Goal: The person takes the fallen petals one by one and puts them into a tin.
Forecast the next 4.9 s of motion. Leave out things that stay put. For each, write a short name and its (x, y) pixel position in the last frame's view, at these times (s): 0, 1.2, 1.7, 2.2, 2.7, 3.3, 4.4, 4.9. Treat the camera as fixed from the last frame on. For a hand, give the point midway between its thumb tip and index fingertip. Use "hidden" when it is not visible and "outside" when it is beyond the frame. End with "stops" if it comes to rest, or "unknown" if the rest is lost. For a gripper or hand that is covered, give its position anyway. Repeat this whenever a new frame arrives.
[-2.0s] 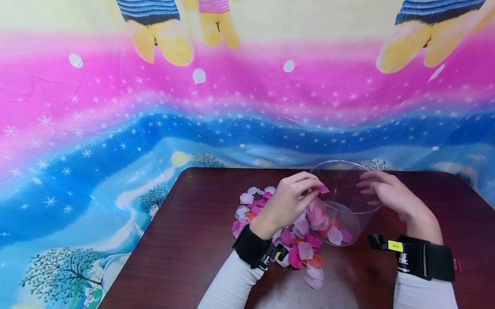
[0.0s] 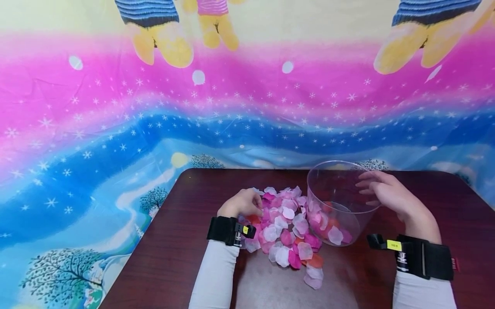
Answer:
pink and pale petal bunch: hidden (313, 179) (328, 191) hidden hidden hidden hidden hidden
light pink petal bunch: hidden hidden hidden hidden hidden (301, 211) (287, 171) (320, 185)
left hand: (262, 213) (308, 179) (326, 194) (300, 189) (297, 223) (296, 220) (282, 171) (315, 186)

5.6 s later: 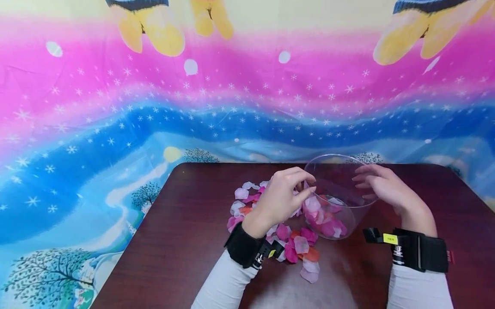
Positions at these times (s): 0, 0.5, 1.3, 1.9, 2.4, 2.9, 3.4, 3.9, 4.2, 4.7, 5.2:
magenta and white petal bunch: hidden hidden hidden (253, 199) (256, 187) (261, 174) (279, 167) (314, 178) (322, 184) (320, 191) hidden
left hand: (317, 188) (283, 197) (246, 195) (253, 204) (255, 188) (261, 175) (280, 170) (315, 187) (323, 192) (322, 192) (276, 171)

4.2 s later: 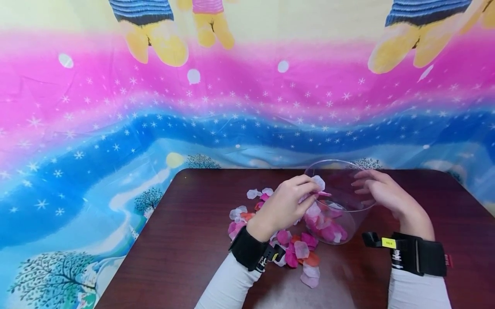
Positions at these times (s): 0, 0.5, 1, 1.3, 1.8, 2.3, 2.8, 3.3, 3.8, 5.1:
orange and pale petal bunch: hidden hidden hidden hidden hidden (259, 212) (265, 200) (281, 184) (326, 197) hidden
left hand: (321, 196) (320, 195) (276, 175) (248, 185) (243, 213) (260, 211) (263, 197) (280, 183) (324, 193) (296, 179)

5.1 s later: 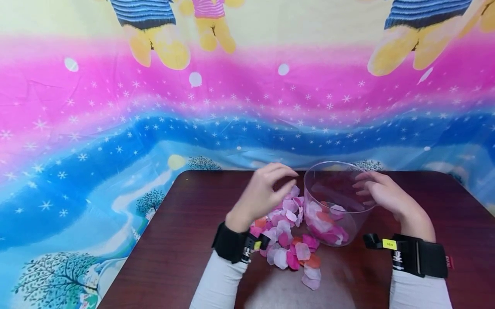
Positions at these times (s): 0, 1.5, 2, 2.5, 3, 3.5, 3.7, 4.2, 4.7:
orange and white petal bunch: (261, 223) (264, 222) (263, 215) (257, 187) (295, 173) (321, 189) (325, 192) (329, 226) (329, 226)
left hand: (297, 180) (264, 220) (262, 211) (254, 186) (291, 172) (317, 188) (321, 193) (321, 194) (267, 180)

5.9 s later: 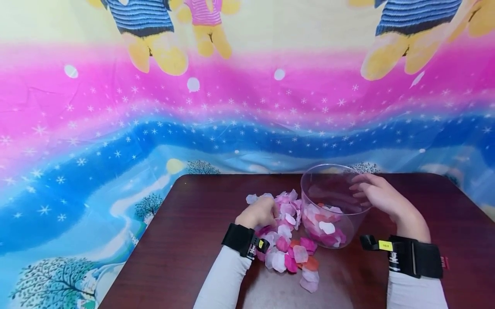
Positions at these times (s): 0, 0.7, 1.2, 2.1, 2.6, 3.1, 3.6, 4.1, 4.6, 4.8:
pink petal bunch: hidden (267, 204) (267, 186) (320, 181) (319, 204) hidden hidden hidden hidden hidden
left hand: (275, 223) (266, 202) (262, 189) (312, 186) (316, 192) (296, 180) (258, 174) (271, 200) (274, 207) (273, 205)

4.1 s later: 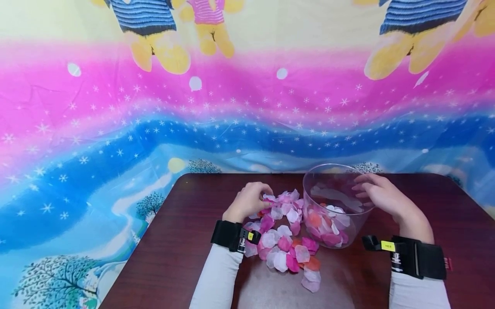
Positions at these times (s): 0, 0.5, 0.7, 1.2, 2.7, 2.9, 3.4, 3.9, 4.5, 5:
magenta and lilac petal bunch: hidden hidden hidden (271, 195) (322, 194) (322, 196) hidden hidden hidden hidden
left hand: (273, 200) (276, 207) (275, 205) (271, 194) (318, 195) (319, 197) (300, 186) (274, 181) (271, 203) (272, 211)

